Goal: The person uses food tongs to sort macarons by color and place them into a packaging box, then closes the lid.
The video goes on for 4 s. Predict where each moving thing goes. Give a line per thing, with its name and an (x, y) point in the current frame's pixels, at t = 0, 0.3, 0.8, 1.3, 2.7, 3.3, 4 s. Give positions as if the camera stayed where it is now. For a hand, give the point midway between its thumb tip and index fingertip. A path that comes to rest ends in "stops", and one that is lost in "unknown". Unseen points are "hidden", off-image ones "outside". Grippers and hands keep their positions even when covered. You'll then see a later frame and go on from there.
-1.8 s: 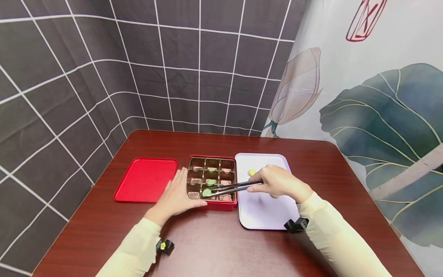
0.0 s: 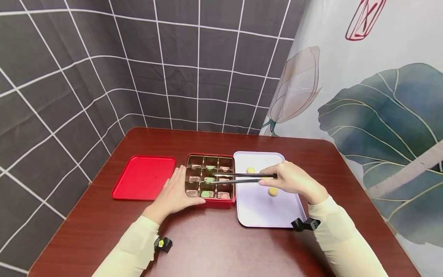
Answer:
black metal food tongs: (245, 178) (257, 176) (282, 179) (298, 183) (307, 194) stops
right hand: (263, 183) (276, 182) (299, 186) (317, 194) (326, 201) stops

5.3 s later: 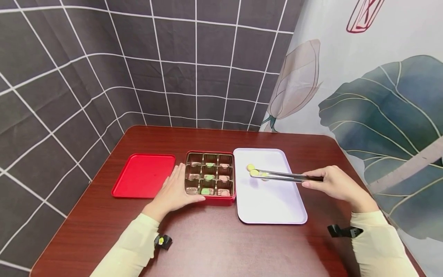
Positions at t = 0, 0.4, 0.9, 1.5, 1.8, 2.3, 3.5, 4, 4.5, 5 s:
black metal food tongs: (287, 176) (278, 168) (264, 161) (243, 157) (235, 156) (228, 155) (218, 155) (217, 155) (218, 155) (241, 156)
yellow macaron: (254, 172) (246, 165) (231, 159) (211, 157) (204, 156) (199, 157) (195, 160) (195, 162) stops
right hand: (306, 183) (296, 175) (282, 166) (258, 160) (251, 158) (243, 158) (233, 157) (232, 157) (234, 155) (257, 159)

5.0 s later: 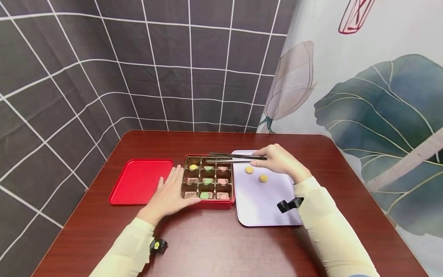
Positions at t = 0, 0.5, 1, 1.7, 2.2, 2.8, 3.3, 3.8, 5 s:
black metal food tongs: (238, 158) (265, 165) (288, 174) (299, 184) (298, 186) (296, 187) (294, 186) (293, 186) (291, 183)
right hand: (255, 160) (282, 170) (305, 184) (318, 193) (316, 195) (314, 197) (311, 195) (310, 195) (308, 193)

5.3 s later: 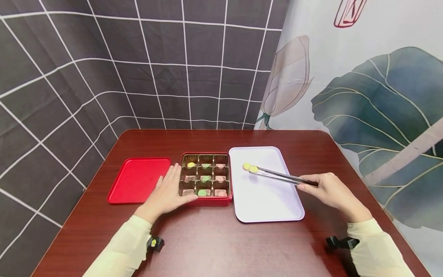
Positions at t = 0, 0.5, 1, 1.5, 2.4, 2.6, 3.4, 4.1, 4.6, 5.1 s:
black metal food tongs: (284, 177) (273, 171) (251, 168) (235, 168) (225, 168) (222, 169) (215, 169) (209, 167) (206, 167) (205, 167)
yellow macaron: (253, 169) (240, 165) (219, 165) (203, 168) (196, 170) (193, 172) (189, 174) stops
right hand: (302, 186) (290, 178) (268, 175) (251, 173) (240, 171) (238, 172) (231, 172) (225, 169) (223, 168) (221, 168)

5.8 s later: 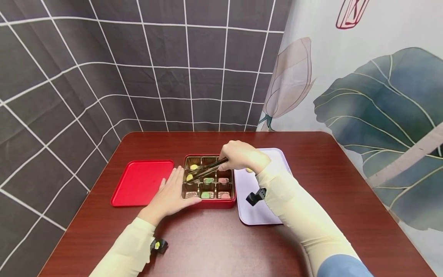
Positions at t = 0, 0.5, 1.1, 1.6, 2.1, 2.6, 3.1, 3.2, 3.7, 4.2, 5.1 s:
black metal food tongs: (208, 169) (209, 170) (222, 164) (259, 164) (280, 169) (282, 171) (279, 172) stops
right hand: (223, 167) (223, 167) (242, 168) (277, 168) (298, 175) (301, 178) (297, 178) (297, 178) stops

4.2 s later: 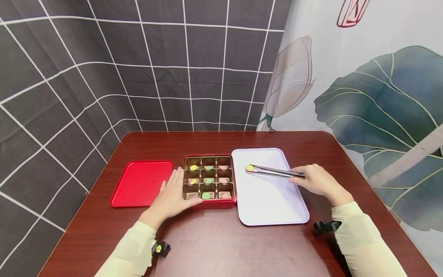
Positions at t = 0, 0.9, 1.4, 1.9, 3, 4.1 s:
black metal food tongs: (277, 172) (277, 172) (277, 168) (274, 166) (242, 175) (220, 187)
yellow macaron: (249, 168) (249, 167) (249, 163) (244, 160) (209, 174) (189, 191)
right hand: (294, 177) (294, 177) (295, 175) (291, 174) (260, 180) (237, 189)

